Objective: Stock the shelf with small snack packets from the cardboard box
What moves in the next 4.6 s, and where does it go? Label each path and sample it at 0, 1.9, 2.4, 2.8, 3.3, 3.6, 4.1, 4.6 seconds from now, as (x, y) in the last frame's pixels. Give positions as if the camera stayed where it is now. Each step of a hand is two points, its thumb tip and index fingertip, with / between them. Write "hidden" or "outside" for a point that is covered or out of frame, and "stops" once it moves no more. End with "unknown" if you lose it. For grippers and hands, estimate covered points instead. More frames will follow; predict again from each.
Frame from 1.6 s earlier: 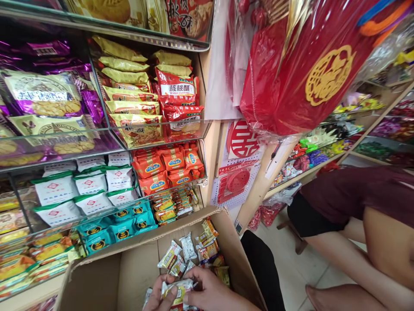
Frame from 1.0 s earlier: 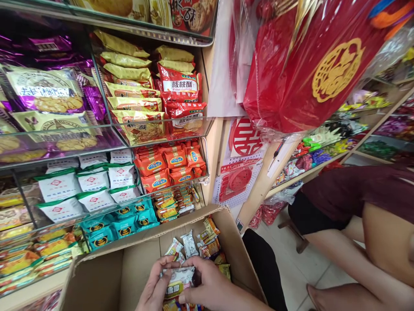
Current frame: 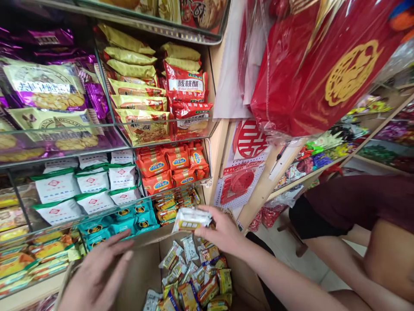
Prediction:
white and yellow snack packets: (190, 249) (190, 249) (190, 249) (190, 249) (190, 249) (187, 254) (175, 298) (178, 293)
left hand: (135, 262)/(135, 245) (110, 252)/(108, 262) (106, 251)/(106, 262) (105, 250)/(103, 262) (111, 249)/(106, 263) (109, 251)/(102, 265) (153, 286)/(165, 276) (171, 292)/(176, 278)

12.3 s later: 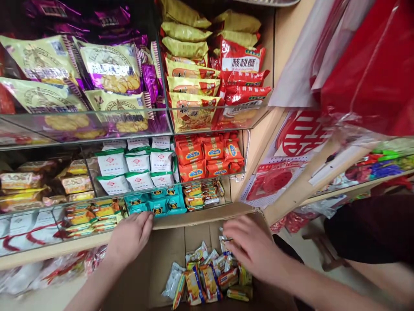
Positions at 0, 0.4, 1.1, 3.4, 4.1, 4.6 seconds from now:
small white and yellow snack packet: (198, 253) (198, 253) (201, 262) hidden hidden hidden
left hand: (153, 219)/(153, 221) (152, 222)/(151, 224) (195, 257)/(197, 252) (151, 221)/(151, 221) (157, 247)/(161, 234) (192, 270)/(184, 250)
right hand: (229, 244)/(222, 240) (205, 258)/(198, 253) (203, 276)/(202, 263) unknown

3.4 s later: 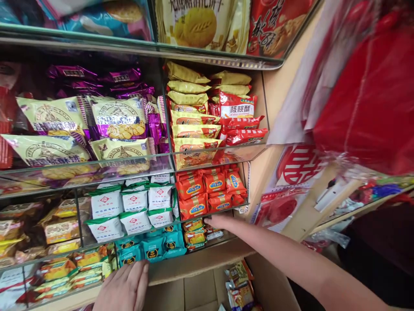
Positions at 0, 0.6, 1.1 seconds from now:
left hand: (149, 271)/(148, 271) outside/(160, 292) outside/(187, 308)

